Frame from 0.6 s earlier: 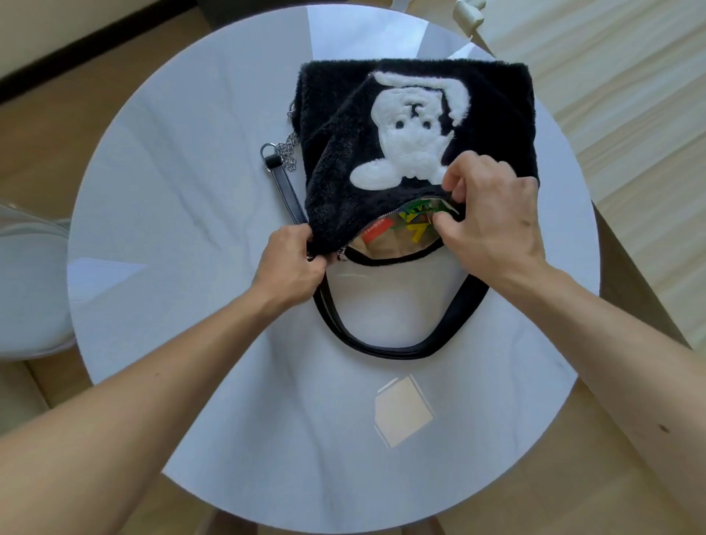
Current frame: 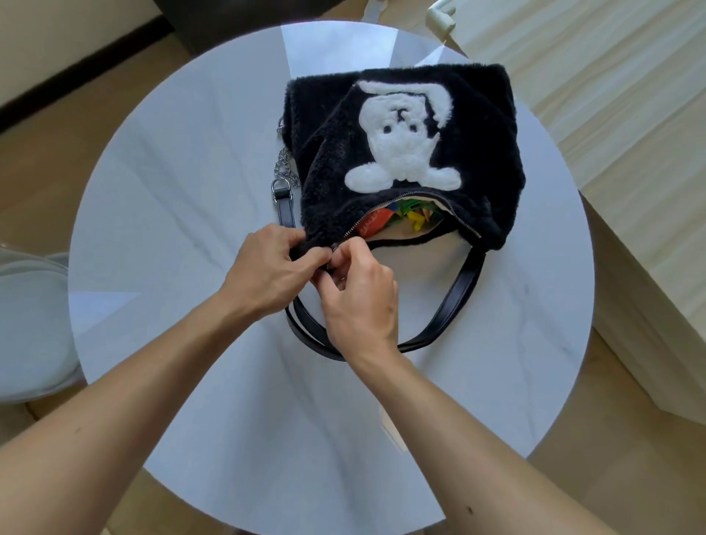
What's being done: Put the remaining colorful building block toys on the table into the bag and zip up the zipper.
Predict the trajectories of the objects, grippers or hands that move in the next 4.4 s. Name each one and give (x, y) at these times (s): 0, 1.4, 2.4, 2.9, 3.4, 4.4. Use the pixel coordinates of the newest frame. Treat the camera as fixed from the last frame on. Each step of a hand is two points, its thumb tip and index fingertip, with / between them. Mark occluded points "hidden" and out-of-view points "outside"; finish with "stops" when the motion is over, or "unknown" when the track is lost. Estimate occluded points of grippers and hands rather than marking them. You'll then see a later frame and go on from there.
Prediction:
left hand: (327, 246)/(301, 267) (299, 240)/(283, 258) (411, 228)/(425, 208) (416, 204)/(411, 218) (435, 250)/(438, 219) (434, 225)/(425, 222)
right hand: (314, 261)/(332, 265) (464, 238)/(463, 257) (504, 224)/(492, 228) (507, 234)/(524, 218) (434, 261)/(442, 259) (458, 259)/(461, 274)

